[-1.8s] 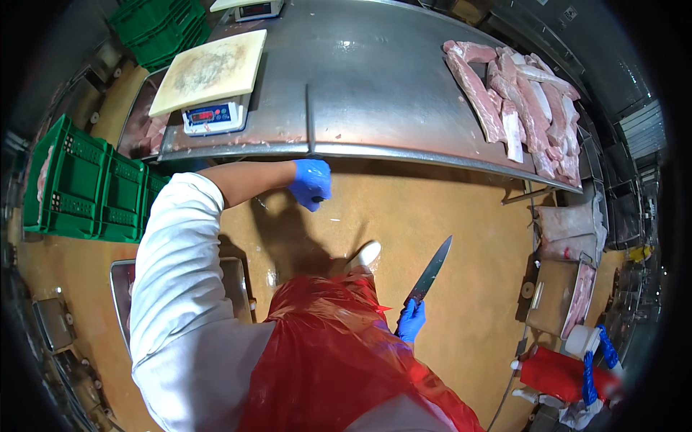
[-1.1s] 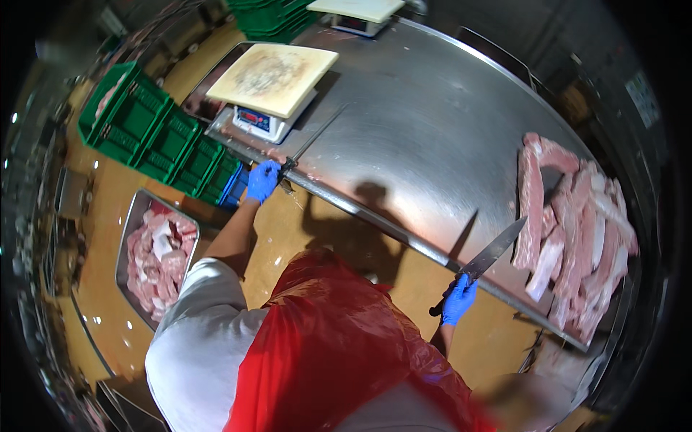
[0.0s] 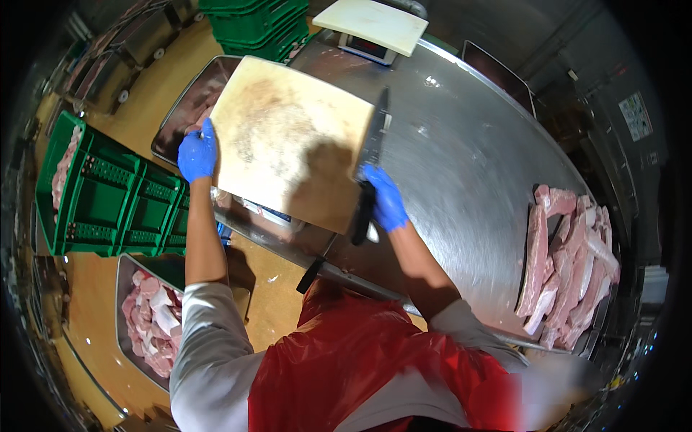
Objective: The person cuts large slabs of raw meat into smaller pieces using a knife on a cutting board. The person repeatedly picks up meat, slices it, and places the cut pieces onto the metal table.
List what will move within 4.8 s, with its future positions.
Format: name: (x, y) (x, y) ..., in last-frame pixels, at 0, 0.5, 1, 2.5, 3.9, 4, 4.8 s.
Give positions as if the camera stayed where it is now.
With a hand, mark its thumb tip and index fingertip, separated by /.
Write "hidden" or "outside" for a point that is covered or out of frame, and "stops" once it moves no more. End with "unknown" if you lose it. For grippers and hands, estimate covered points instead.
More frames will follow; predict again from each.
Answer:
large black-handled knife: (371, 160) (501, 265) (511, 265) (542, 317) (549, 309) (547, 307) (514, 298)
stained cream cutting board: (292, 143) (439, 234) (465, 247) (477, 267) stops
long raw pork loin: (534, 259) (534, 259) (534, 259) (534, 259) (614, 294) (601, 279) (504, 280)
left hand: (210, 122)/(201, 136) (393, 226)/(381, 226) (426, 233)/(414, 231) (530, 235)/(523, 230) (607, 271)/(611, 251) (596, 280)/(605, 265) (471, 282)/(476, 252)
right hand: (368, 168)/(363, 168) (494, 273)/(490, 269) (506, 271)/(502, 268) (536, 326)/(534, 322) (542, 320)/(539, 312) (539, 319)/(536, 312) (507, 322)/(509, 319)

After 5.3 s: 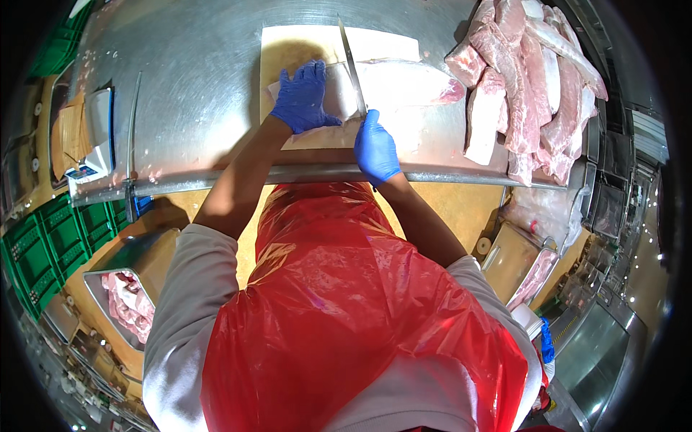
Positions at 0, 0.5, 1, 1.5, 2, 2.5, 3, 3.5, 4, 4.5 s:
large black-handled knife: (355, 81) (365, 115) (346, 83) (418, 155) (442, 145) (363, 101) (351, 76) (381, 144) (456, 148) (461, 190)
long raw pork loin: (370, 89) (374, 94) (393, 91) (393, 91) (404, 71) (349, 80) (354, 81) (382, 68) (379, 58) outside
cut pork chunk: hidden hidden (308, 103) (195, 17) outside stops
cut pork chunk: hidden hidden hidden hidden hidden hidden hidden (235, 22) outside outside
left hand: (338, 120)/(320, 61) (333, 119)/(321, 63) (330, 120)/(325, 68) (267, 14)/(257, 2) (392, 89)/(387, 49) (336, 119)/(315, 62) (335, 112)/(324, 64) (262, 26)/(235, 1) (372, 68)/(373, 51) (445, 50)/(463, 23)
right hand: (365, 131)/(368, 119) (377, 165)/(380, 159) (358, 124)/(360, 117) (419, 197)/(425, 200) (431, 177)/(437, 179) (385, 154)/(385, 153) (368, 124)/(370, 118) (414, 205)/(416, 200) (444, 177)/(449, 180) (445, 211)/(448, 215)

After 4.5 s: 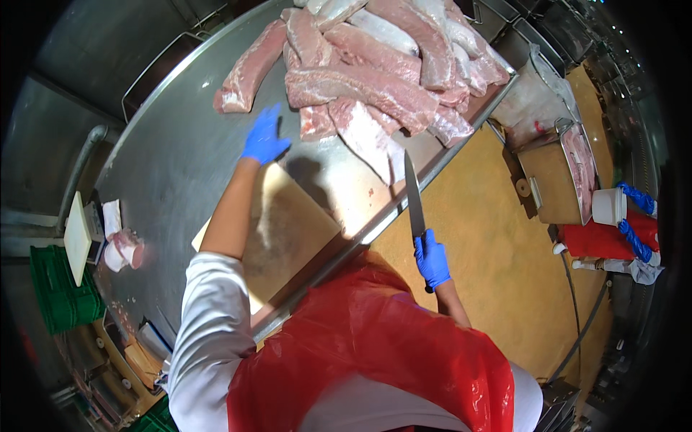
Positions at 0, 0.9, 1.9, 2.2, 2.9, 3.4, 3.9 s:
large black-handled knife: (415, 211) (443, 224) (293, 185) (349, 188) (294, 225) (270, 248) (320, 241)
long raw pork loin: (362, 90) (331, 161) (263, 207) (262, 223) (264, 236) (263, 251) (267, 240)
left hand: (289, 139)/(276, 105) (287, 191)/(288, 176) (268, 220)/(255, 208) (303, 261)/(279, 237) (305, 283)/(260, 261) (285, 288)/(243, 280) (301, 274)/(264, 269)
right hand: (417, 240)/(423, 239) (440, 249)/(445, 253) (292, 186)/(285, 186) (351, 210)/(344, 199) (326, 243)/(330, 237) (315, 252)/(311, 245) (360, 237)/(355, 233)

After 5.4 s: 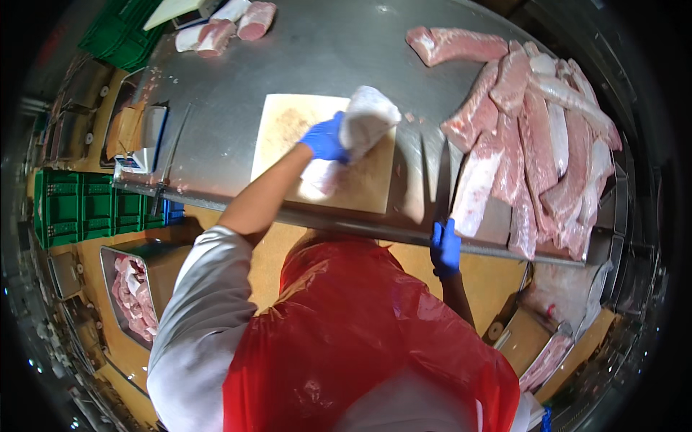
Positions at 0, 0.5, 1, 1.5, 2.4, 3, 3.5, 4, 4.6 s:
large black-handled knife: (443, 194) (349, 177) (356, 192) (405, 191) (476, 275) (486, 283) (467, 226) (406, 185) (370, 187)
long raw pork loin: (348, 138) (337, 156) (259, 43) stops
short fat-covered pork loin: (476, 186) (476, 186) (476, 186) (476, 186) (476, 186) (477, 181) (330, 162) (315, 156) (316, 162)
cut pork chunk: hidden hidden (321, 174) (220, 53) stops
left hand: (348, 161)/(341, 112) (325, 192)/(297, 151) (313, 182)/(292, 146) (337, 111)/(317, 80) (453, 185)/(456, 180) (468, 182)/(473, 177) (314, 129)/(318, 122) (237, 153)/(237, 144) (271, 171)/(263, 155)
right hand: (435, 224)/(439, 223) (378, 215)/(379, 203) (376, 215)/(374, 207) (409, 231)/(415, 224) (457, 291)/(456, 294) (469, 295)/(467, 297) (453, 246)/(451, 251) (402, 211)/(404, 213) (373, 227)/(380, 227)

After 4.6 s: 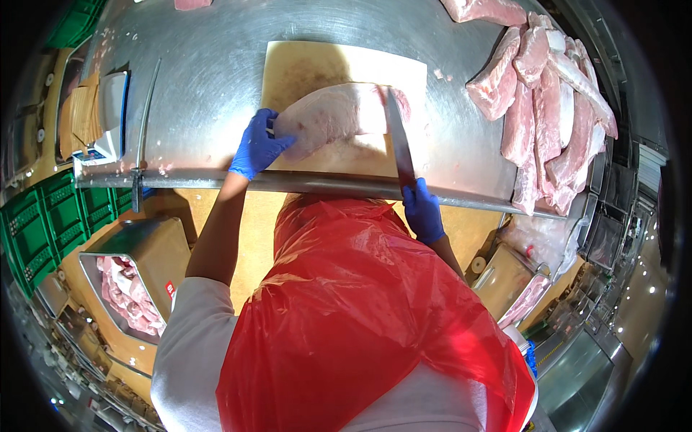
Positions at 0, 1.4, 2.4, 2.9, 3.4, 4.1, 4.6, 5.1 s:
large black-handled knife: (400, 146) (421, 182) (173, 164) (448, 144) (492, 189) (506, 167) (502, 206) (502, 189)
stained cream cutting board: (344, 110) (344, 110) (344, 110) (344, 110) (398, 119) (414, 130) stops
short fat-covered pork loin: (337, 117) (371, 115) (96, 288) hidden hidden hidden hidden hidden
long curved raw pork loin: (483, 11) (483, 11) (483, 11) (483, 11) (483, 11) (483, 11) (482, 5) (490, 36)
cut pork chunk: hidden (266, 117) (122, 308) hidden hidden hidden hidden hidden
left hand: (284, 130)/(270, 111) (277, 112)/(281, 103) (117, 286)/(109, 304) (235, 96)/(226, 94) (349, 87)/(326, 85) (442, 35)/(438, 1) (459, 8)/outside (480, 65)/(480, 67)
right hand: (405, 188)/(412, 188) (430, 213)/(432, 209) (212, 193)/(197, 180) (446, 165)/(440, 157) (486, 203)/(482, 194) (501, 189)/(497, 181) (493, 221)/(488, 217) (494, 207)/(490, 200)

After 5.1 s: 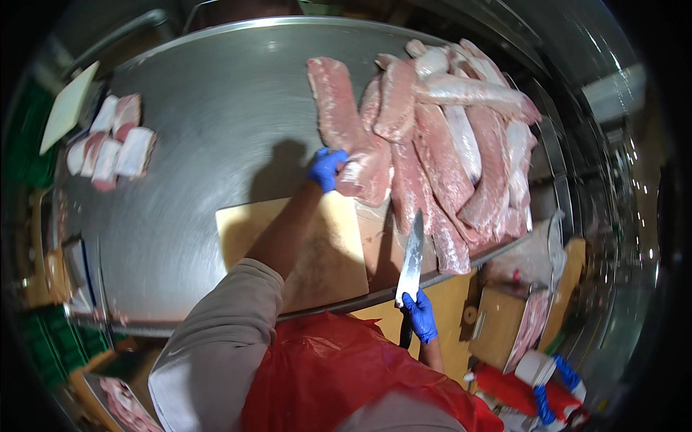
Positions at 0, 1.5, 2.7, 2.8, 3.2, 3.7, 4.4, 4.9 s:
large black-handled knife: (411, 272) (387, 205) (378, 252) (368, 244) (337, 260) (284, 245) (270, 244) (366, 256)
long curved raw pork loin: (341, 119) (319, 236) (321, 226) (311, 232) (295, 250) (295, 237) (288, 219) (303, 204)
left hand: (345, 154)/(347, 156) (228, 266)/(238, 264) (316, 279)/(282, 249) (302, 275)/(263, 248) (279, 319)/(235, 308) (302, 288)/(254, 271) (283, 281)/(259, 270) (146, 259)/(150, 254)
right hand: (405, 296)/(401, 289) (386, 227)/(374, 219) (386, 273)/(382, 271) (380, 268)/(379, 267) (369, 280)/(373, 276) (328, 270)/(322, 257) (316, 263)/(310, 253) (391, 283)/(396, 277)

